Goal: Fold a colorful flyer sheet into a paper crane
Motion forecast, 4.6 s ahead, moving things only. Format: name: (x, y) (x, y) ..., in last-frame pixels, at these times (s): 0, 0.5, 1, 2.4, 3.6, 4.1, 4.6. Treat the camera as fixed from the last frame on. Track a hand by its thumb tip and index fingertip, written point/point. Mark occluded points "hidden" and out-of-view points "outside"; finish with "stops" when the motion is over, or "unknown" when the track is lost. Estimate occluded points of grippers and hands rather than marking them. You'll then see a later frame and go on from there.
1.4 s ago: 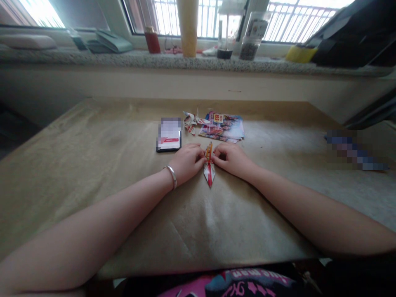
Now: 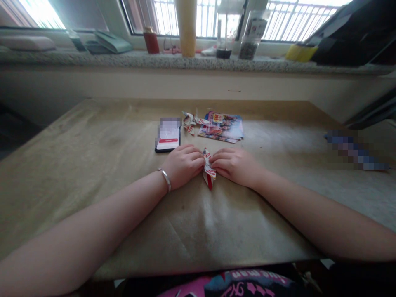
left hand: (206, 166)/(203, 166) (203, 165)/(203, 166) (203, 162)/(201, 165) (202, 164)/(210, 162) (197, 170)/(206, 168) stops
right hand: (213, 170)/(211, 171) (214, 165)/(212, 167) (211, 159)/(217, 165) (212, 159)/(214, 158) (217, 165)/(209, 168) (218, 167)/(214, 168) (217, 167)/(214, 169)

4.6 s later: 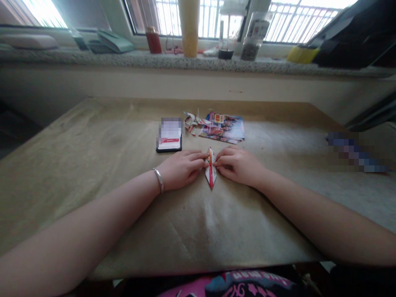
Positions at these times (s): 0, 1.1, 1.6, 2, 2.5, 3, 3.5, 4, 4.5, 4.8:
left hand: (199, 170)/(207, 168) (204, 166)/(204, 160) (205, 165)/(204, 163) (202, 164)/(205, 161) (203, 165)/(207, 165) (203, 163)/(206, 166) (203, 165)/(208, 166) (201, 165)/(210, 163) (205, 168)/(207, 165) (209, 170)/(203, 167)
right hand: (218, 168)/(215, 170) (211, 169)/(211, 163) (212, 166)/(214, 166) (216, 163)/(211, 158) (218, 165)/(216, 165) (218, 171)/(212, 170) (218, 161)/(209, 165) (216, 167)/(211, 165) (217, 166)/(215, 168) (213, 168)/(213, 169)

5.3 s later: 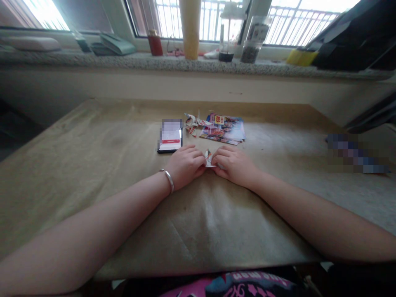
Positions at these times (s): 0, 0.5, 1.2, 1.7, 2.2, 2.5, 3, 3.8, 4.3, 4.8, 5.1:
left hand: (205, 166)/(203, 167) (206, 164)/(205, 167) (206, 163)/(202, 164) (202, 164)/(210, 156) (203, 165)/(209, 162) (206, 164)/(208, 161) (204, 168)/(206, 165) (207, 165)/(206, 168) (206, 163)/(202, 166) (207, 165)/(208, 166) (208, 166)/(209, 167)
right hand: (214, 167)/(213, 168) (214, 162)/(217, 167) (213, 158)/(216, 164) (213, 157)/(214, 162) (213, 158)/(216, 161) (211, 164)/(211, 161) (214, 168)/(214, 169) (214, 161)/(216, 167) stops

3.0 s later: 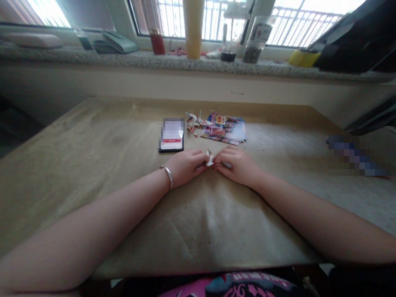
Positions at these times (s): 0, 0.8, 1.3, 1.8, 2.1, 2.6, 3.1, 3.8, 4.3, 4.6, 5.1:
right hand: (216, 167)/(216, 168) (216, 161)/(218, 167) (215, 160)/(221, 165) (215, 161)/(219, 165) (214, 160)/(219, 164) (214, 159)/(215, 159) (214, 157)/(214, 160) (216, 158)/(217, 159) (216, 168)/(213, 169) stops

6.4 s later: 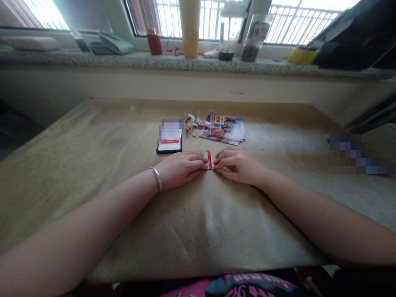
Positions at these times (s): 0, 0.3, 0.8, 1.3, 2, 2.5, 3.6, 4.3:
left hand: (199, 171)/(207, 171) (199, 171)/(208, 167) (202, 167)/(204, 167) stops
right hand: (219, 170)/(215, 173) (217, 172)/(214, 171) (213, 172)/(212, 168) (214, 170)/(216, 171) (215, 166)/(214, 163) (215, 168)/(212, 165) (212, 167)/(216, 169) (216, 160)/(213, 162)

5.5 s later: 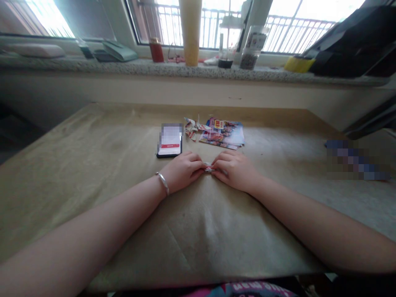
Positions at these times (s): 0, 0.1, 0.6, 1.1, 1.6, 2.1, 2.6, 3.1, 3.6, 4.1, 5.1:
partly folded flyer paper crane: (209, 169) (208, 169) (207, 166) (206, 165) (205, 160) (208, 163) (206, 164) (206, 166) (206, 165) (208, 161) (205, 163)
left hand: (205, 171)/(206, 170) (205, 172)/(206, 169) (203, 168)/(203, 168) (204, 168)/(206, 163) (209, 169)/(208, 167) (207, 169)/(208, 172) (208, 167)/(204, 171) (208, 164)/(207, 168) (207, 162)/(205, 166) (206, 167)/(203, 169) (205, 166)/(204, 169)

